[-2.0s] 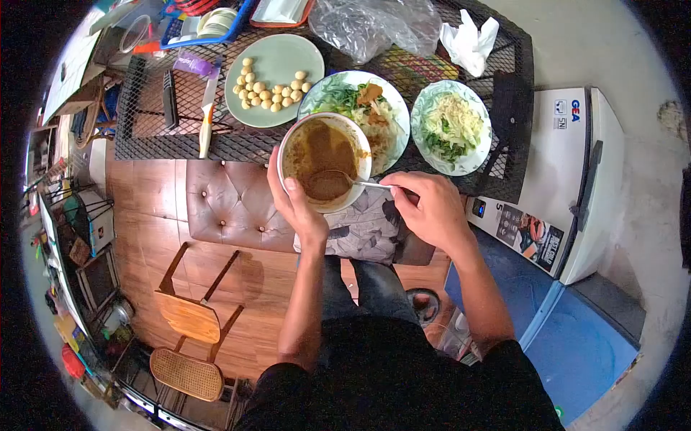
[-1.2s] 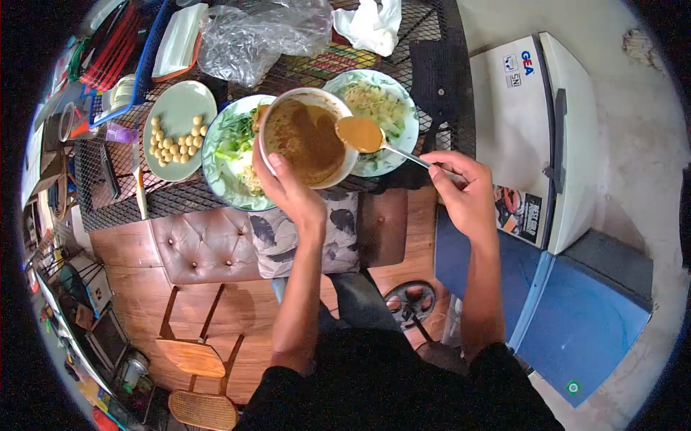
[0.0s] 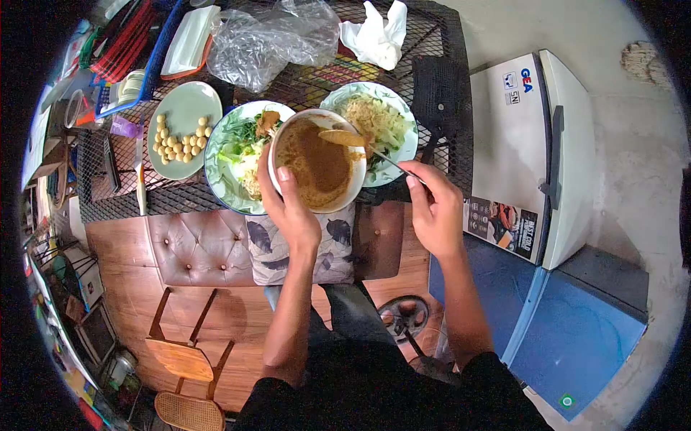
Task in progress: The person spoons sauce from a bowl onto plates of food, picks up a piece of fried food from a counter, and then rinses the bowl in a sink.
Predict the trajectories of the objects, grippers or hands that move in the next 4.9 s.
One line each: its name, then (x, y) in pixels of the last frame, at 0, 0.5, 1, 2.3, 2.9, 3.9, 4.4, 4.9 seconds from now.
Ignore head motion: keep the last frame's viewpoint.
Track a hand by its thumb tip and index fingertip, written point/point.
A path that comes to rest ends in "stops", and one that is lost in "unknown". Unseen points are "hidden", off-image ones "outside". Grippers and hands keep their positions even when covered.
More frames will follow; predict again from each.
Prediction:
white sauce bowl: (317, 161) (348, 153) (358, 133) (300, 133) (338, 138) (299, 133) (301, 137) (331, 144)
metal spoon: (378, 154) (375, 186) (403, 159) (405, 107) (374, 159) (438, 137) (423, 125) (377, 135)
left hand: (281, 167)/(270, 145) (321, 148)/(303, 130) (330, 136)/(311, 118) (263, 144)/(253, 127) (306, 139)/(287, 118) (260, 145)/(253, 129) (259, 150)/(255, 131) (297, 145)/(285, 124)
right hand: (416, 178)/(407, 164) (405, 194)/(400, 189) (434, 172)/(429, 168) (433, 132)/(429, 121) (410, 161)/(404, 157) (463, 150)/(459, 144) (458, 153)/(454, 145) (410, 151)/(405, 143)

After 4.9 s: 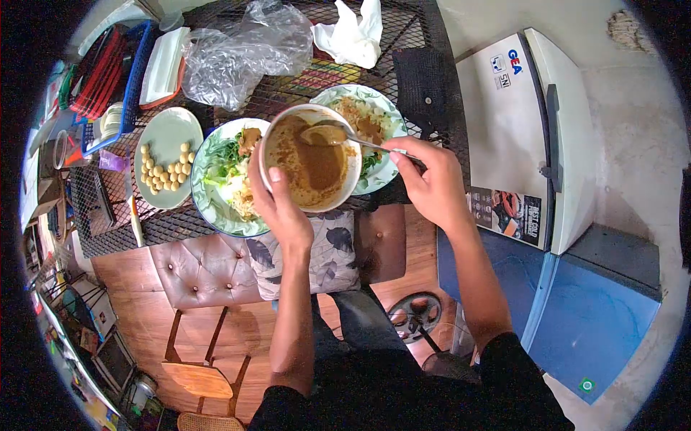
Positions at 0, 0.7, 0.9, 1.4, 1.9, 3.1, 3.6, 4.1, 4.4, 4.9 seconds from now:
white sauce bowl: (311, 158) (330, 155) (307, 152) (234, 188) (216, 245) (208, 259) (191, 245) (190, 264) (187, 265) (185, 255)
metal spoon: (360, 141) (370, 181) (396, 157) (407, 117) (395, 111) (243, 271) (244, 209) (243, 176) (240, 176) (199, 219)
left hand: (274, 165)/(262, 142) (302, 156)/(286, 137) (272, 160)/(261, 138) (192, 225)/(192, 197) (188, 285)/(185, 259) (177, 277)/(180, 245) (165, 272)/(167, 242) (167, 290)/(169, 267) (165, 290)/(166, 266) (162, 271)/(156, 247)
right hand: (397, 155)/(390, 146) (403, 180)/(398, 177) (427, 162)/(422, 159) (430, 127)/(427, 119) (422, 129)/(417, 121) (271, 268)/(266, 263) (277, 217)/(272, 211) (276, 184)/(270, 177) (275, 191)/(266, 182) (231, 221)/(220, 212)

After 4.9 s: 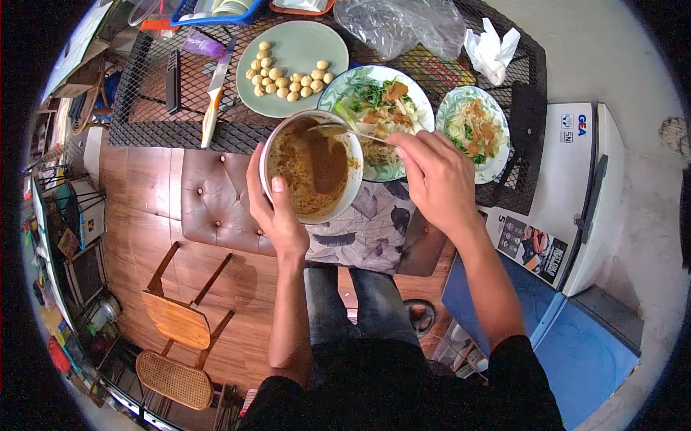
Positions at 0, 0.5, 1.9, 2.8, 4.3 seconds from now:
white sauce bowl: (312, 167) (312, 166) (260, 147) (324, 128) (263, 119)
metal spoon: (362, 135) (355, 167) (397, 93) (386, 98) (452, 127)
left hand: (276, 173)/(262, 146) (278, 161)/(268, 134) (228, 168)/(217, 152) (296, 130)/(271, 104) (222, 140)/(217, 119)
right hand: (406, 153)/(397, 138) (398, 162)/(389, 156) (429, 102)/(426, 94) (437, 110)/(429, 103) (484, 146)/(481, 139)

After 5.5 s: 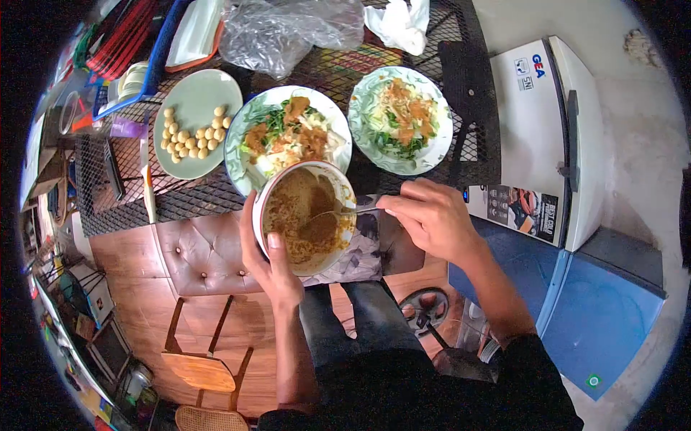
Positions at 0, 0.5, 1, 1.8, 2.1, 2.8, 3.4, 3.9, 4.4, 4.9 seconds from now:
white sauce bowl: (306, 219) (389, 154) (361, 131) (332, 162) (307, 188) (258, 223) (251, 248) (256, 251) (262, 249) (279, 246)
metal spoon: (350, 212) (428, 178) (466, 99) (389, 130) (349, 156) (315, 207) (324, 150) (340, 161) (446, 122) (449, 127)
left hand: (273, 231)/(252, 191) (362, 155)/(336, 128) (338, 138)/(307, 121) (299, 170)/(274, 142) (283, 192)/(253, 162) (225, 248)/(219, 221) (224, 284)/(216, 256) (233, 287)/(216, 265) (236, 289)/(223, 265) (254, 284)/(238, 259)
right hand: (398, 210)/(388, 202) (464, 188)/(459, 181) (494, 123)/(490, 113) (456, 146)/(446, 130) (406, 157)/(387, 146) (353, 199)/(347, 198) (365, 160)/(361, 151) (381, 172)/(376, 166) (476, 156)/(472, 146) (476, 156)/(473, 142)

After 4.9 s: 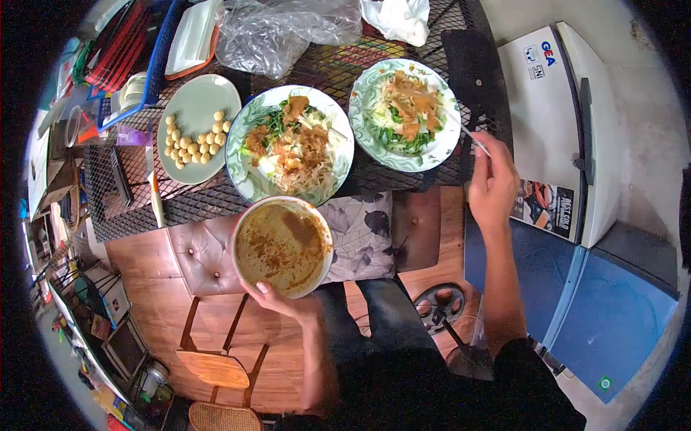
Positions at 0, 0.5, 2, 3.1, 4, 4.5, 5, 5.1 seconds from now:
white sauce bowl: (282, 248) (283, 233) (236, 237) (239, 262) (243, 263) (270, 275) (281, 373) (271, 386)
metal spoon: (453, 120) (451, 121) (318, 200) (473, 99) (482, 122) (462, 133) (342, 356) (326, 378)
left hand: (257, 287)/(243, 261) (255, 262)/(232, 231) (203, 267)/(201, 236) (212, 295)/(206, 273) (215, 298)/(210, 273) (233, 304)/(229, 273) (225, 400)/(206, 322) (207, 415)/(186, 329)
right hand: (484, 150)/(480, 135) (477, 162)/(474, 149) (369, 199)/(360, 193) (503, 134)/(498, 121) (502, 156)/(500, 144) (483, 170)/(480, 156) (421, 369)/(396, 356) (419, 388)/(378, 383)

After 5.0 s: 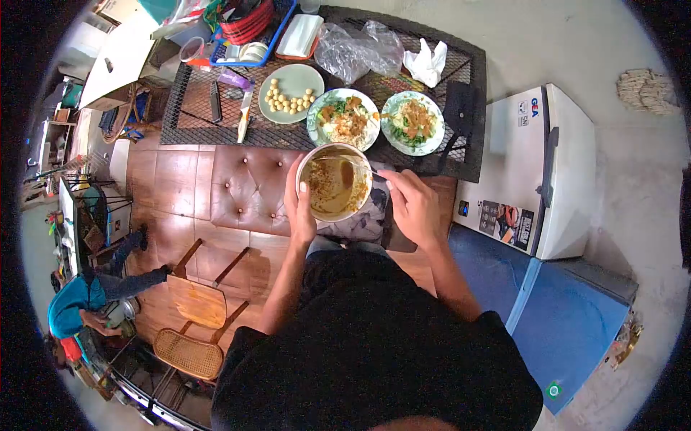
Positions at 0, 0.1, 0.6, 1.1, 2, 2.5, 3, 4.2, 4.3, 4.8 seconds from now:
white sauce bowl: (334, 182) (332, 179) (329, 154) (324, 160) (330, 187) (331, 193) (304, 185) (275, 200) (274, 199) (276, 192)
metal spoon: (367, 168) (364, 163) (365, 138) (357, 160) (357, 165) (332, 177) (331, 159) (304, 168) (301, 164) (263, 206)
left hand: (304, 181)/(304, 158) (294, 181)/(298, 153) (285, 162)/(298, 144) (278, 170)/(288, 149) (288, 176)/(302, 156) (286, 175)/(305, 156) (259, 192)/(268, 149) (222, 217)/(233, 164) (221, 217)/(231, 163) (213, 210)/(234, 166)
right hand: (394, 186)/(386, 174) (393, 186)/(380, 166) (401, 173)/(392, 153) (386, 191)/(378, 176) (389, 170)/(389, 166) (372, 182)/(359, 173) (384, 186)/(363, 164) (366, 178)/(349, 164) (363, 172)/(348, 158) (333, 209)/(312, 197)

